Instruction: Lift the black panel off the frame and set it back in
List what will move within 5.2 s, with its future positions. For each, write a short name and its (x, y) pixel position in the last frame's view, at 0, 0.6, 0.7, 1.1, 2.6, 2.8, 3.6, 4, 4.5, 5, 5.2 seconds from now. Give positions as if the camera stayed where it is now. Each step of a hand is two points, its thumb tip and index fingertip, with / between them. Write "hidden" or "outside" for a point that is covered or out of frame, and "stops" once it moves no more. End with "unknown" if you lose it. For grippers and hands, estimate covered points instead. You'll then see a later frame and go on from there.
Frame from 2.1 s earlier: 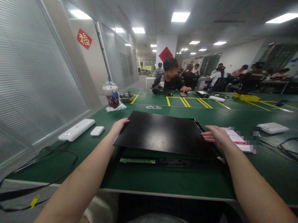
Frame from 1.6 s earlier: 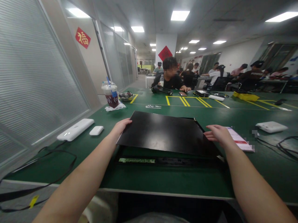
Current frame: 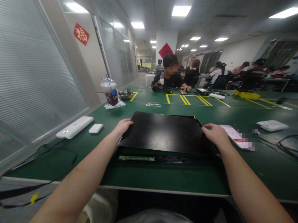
left hand: (134, 123)/(136, 121) (133, 123)/(135, 120) (134, 123)/(135, 120) (134, 123)/(136, 120) (136, 123)/(135, 120) (135, 123)/(135, 121) (135, 124)/(135, 121) (135, 123)/(136, 121) (134, 123)/(134, 120) (135, 125)/(132, 125) (137, 126)/(133, 127)
right hand: (203, 128)/(203, 129) (203, 128)/(202, 130) (204, 128)/(203, 129) (204, 128)/(203, 129) (202, 129)/(201, 129) (203, 128)/(202, 129) (203, 128)/(201, 129) (205, 128)/(204, 128) (199, 133)/(200, 130) stops

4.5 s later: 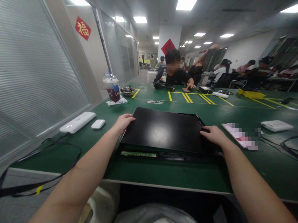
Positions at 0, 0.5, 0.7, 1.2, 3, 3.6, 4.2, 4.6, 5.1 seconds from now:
left hand: (136, 120)/(136, 117) (136, 122)/(134, 122) (138, 123)/(134, 124) (139, 126)/(134, 125) (136, 124)/(134, 122) (131, 120)/(132, 120) (132, 119)/(131, 118) (133, 118)/(131, 115) (136, 117)/(136, 115)

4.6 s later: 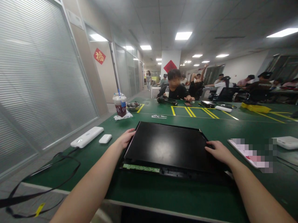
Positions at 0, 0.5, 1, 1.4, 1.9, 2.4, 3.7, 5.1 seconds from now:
black flat panel: (169, 145) (169, 144) (168, 146) (170, 142) (174, 137) (183, 131) (228, 135) (189, 131)
left hand: (139, 132)/(137, 129) (142, 132)/(141, 130) (140, 132)/(139, 135) (140, 128)/(139, 131) (138, 127)/(137, 129) (133, 127)/(137, 128) (140, 133)/(140, 132) (135, 126)/(134, 126)
right hand: (206, 146)/(206, 144) (206, 146)/(206, 144) (205, 147)/(205, 144) (206, 142)/(205, 142) (215, 134)/(206, 131) (221, 133)/(215, 129) (232, 144)/(243, 145) (225, 136)/(225, 133)

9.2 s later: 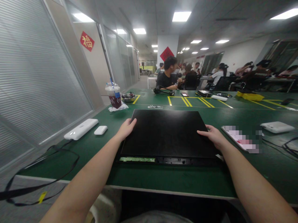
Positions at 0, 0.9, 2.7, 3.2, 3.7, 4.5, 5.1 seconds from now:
left hand: (137, 119)/(136, 121) (142, 125)/(135, 122) (141, 125)/(134, 122) (141, 128)/(135, 121) (142, 131)/(139, 127) (142, 131)/(139, 127) (134, 128)/(133, 126)

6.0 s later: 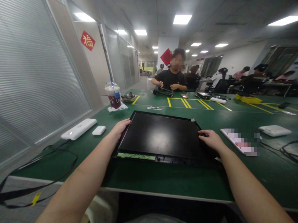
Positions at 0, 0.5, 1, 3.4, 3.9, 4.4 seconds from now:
black flat panel: (164, 134) (164, 134) (164, 133) (163, 125) (180, 123) hidden
left hand: (132, 121)/(132, 118) (136, 124)/(130, 118) (134, 121)/(134, 120) (122, 118)/(127, 110) (130, 120)/(133, 119) (133, 121)/(135, 122)
right hand: (199, 136)/(198, 133) (200, 136)/(197, 133) (200, 136)/(197, 133) (203, 125)/(192, 131) unknown

